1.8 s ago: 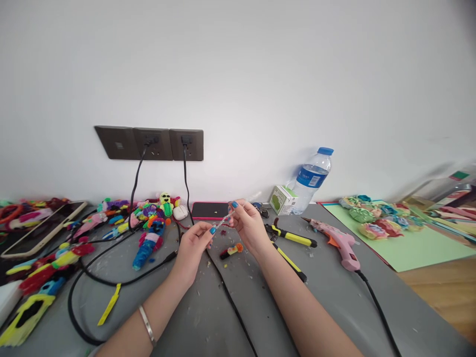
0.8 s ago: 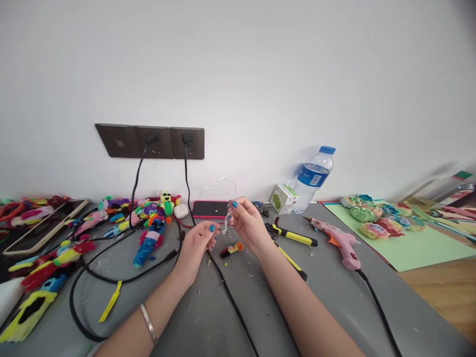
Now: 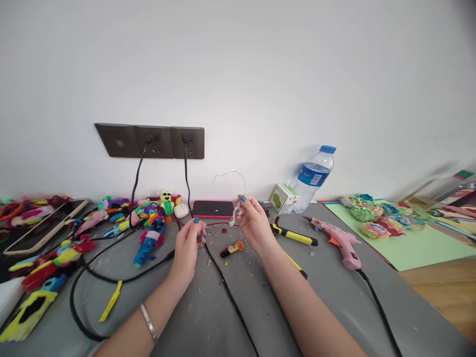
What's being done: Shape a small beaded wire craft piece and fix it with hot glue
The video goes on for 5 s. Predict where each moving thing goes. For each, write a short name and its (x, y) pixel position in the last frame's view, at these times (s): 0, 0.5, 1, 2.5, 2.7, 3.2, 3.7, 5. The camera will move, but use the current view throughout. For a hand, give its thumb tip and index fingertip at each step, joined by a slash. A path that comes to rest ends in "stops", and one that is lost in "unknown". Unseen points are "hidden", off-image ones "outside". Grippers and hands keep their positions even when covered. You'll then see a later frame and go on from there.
silvery white pipe cleaner: (241, 194) (236, 197) (234, 199) (219, 204) (231, 199) (220, 208) (227, 198) (228, 199)
left hand: (202, 220)/(203, 232) (210, 222)/(216, 228) (214, 225)/(215, 228) (219, 235)/(220, 237) (213, 227)/(215, 230) (214, 231)/(214, 236) (216, 230)/(218, 231) (209, 222)/(209, 224)
right hand: (241, 197)/(243, 202) (235, 200)/(236, 204) (231, 203)/(232, 207) (222, 209)/(225, 214) (227, 204)/(230, 209) (224, 208)/(227, 212) (226, 205)/(229, 211) (220, 215)/(221, 218)

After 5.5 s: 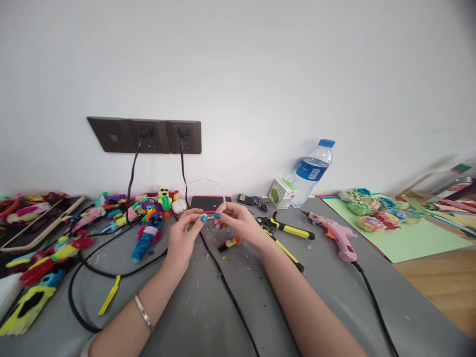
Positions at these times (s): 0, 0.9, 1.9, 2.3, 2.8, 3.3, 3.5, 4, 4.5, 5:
silvery white pipe cleaner: (223, 195) (228, 201) (230, 196) (225, 201) (220, 203) (227, 202) (225, 202) (219, 204) (226, 202) (212, 210)
left hand: (205, 217)/(206, 219) (206, 217)/(207, 218) (210, 219)/(211, 218) (209, 217)/(207, 222) (217, 223)/(211, 235) (209, 217)/(208, 220) (210, 218)/(206, 225) (217, 226)/(210, 238) (210, 218)/(211, 221) (225, 231)/(214, 244)

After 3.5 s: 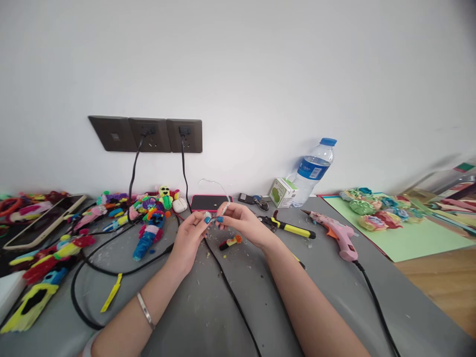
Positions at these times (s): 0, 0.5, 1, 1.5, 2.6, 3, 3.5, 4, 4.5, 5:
silvery white pipe cleaner: (226, 201) (220, 203) (226, 201) (213, 209) (220, 206) (223, 205) (227, 201) (215, 207) (225, 203) (221, 206)
left hand: (211, 217)/(207, 224) (218, 225)/(211, 236) (211, 217)/(212, 220) (226, 230)/(215, 243) (220, 225)/(213, 237) (219, 222)/(220, 227) (211, 217)/(210, 220) (221, 226)/(213, 237) (216, 220)/(215, 219) (215, 220)/(213, 223)
right hand: (216, 218)/(218, 219) (219, 213)/(218, 214) (218, 216)/(221, 214) (217, 217)/(216, 216) (221, 212)/(219, 211) (222, 210)/(224, 210) (219, 217)/(225, 216) (218, 216)/(221, 217) (219, 215)/(226, 214) (218, 216)/(223, 218)

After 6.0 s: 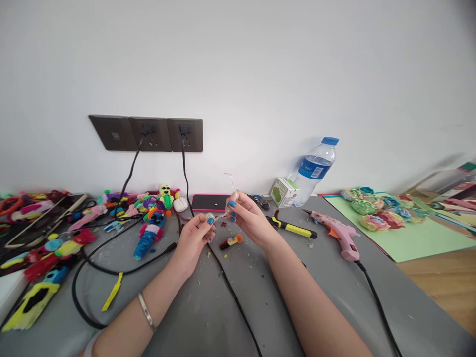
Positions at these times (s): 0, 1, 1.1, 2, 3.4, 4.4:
silvery white pipe cleaner: (230, 201) (227, 212) (224, 211) (214, 213) (215, 223) (216, 222)
left hand: (215, 218)/(209, 224) (228, 239)/(220, 244) (228, 241)/(222, 245) (223, 228)/(215, 235) (208, 222)/(215, 220) (216, 221)/(213, 224)
right hand: (230, 202)/(233, 207) (224, 210)/(229, 214) (222, 213)/(226, 217) (218, 210)/(218, 217) (219, 225)/(222, 227) (218, 215)/(224, 221)

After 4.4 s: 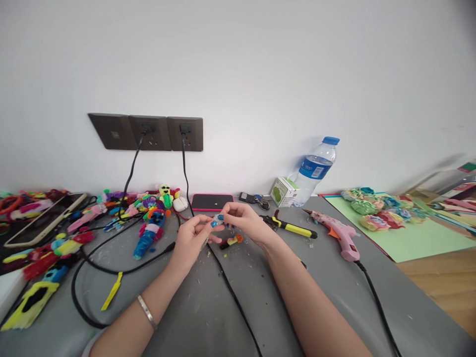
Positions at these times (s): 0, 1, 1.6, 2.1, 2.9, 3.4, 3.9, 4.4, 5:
silvery white pipe cleaner: (216, 221) (212, 225) (216, 229) (219, 228) (215, 220) (215, 221) (213, 219) (216, 210) (219, 207)
left hand: (216, 220)/(213, 224) (215, 219)/(213, 222) (220, 224)/(214, 232) (218, 223)/(217, 230) (215, 220)/(216, 234) (215, 219)/(214, 224) (220, 226)/(217, 218) (217, 220)/(215, 223) (214, 218)/(211, 219)
right hand: (218, 215)/(224, 220) (219, 217)/(224, 218) (218, 222)/(221, 224) (223, 226)/(228, 227) (219, 215)/(224, 220) (217, 218)/(222, 221) (217, 216)/(221, 220) (220, 207)/(225, 214) (222, 206)/(226, 211)

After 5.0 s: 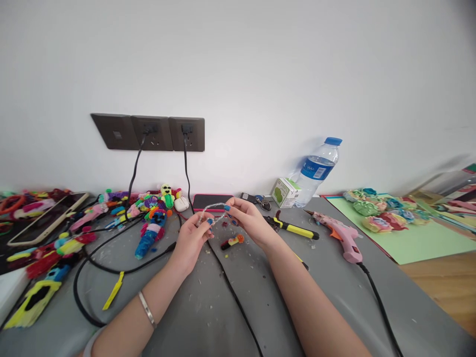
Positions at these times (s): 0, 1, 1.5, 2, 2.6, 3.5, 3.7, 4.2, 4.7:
silvery white pipe cleaner: (220, 207) (228, 204) (231, 203) (235, 205) (237, 204) (238, 207) (238, 209) (229, 205) (233, 217)
left hand: (215, 218)/(213, 219) (216, 221)/(214, 220) (211, 217)/(207, 211) (218, 224)/(217, 219) (219, 222)/(215, 221) (220, 227)/(220, 225) (218, 223)/(218, 220) (219, 221)/(215, 223) (218, 219)/(216, 222)
right hand: (223, 206)/(227, 212) (233, 199)/(238, 208) (239, 196)/(242, 202) (241, 194)/(246, 203) (245, 193)/(250, 201) (244, 193)/(248, 201) (243, 194)/(247, 202) (239, 197)/(243, 205) (235, 203)/(241, 211)

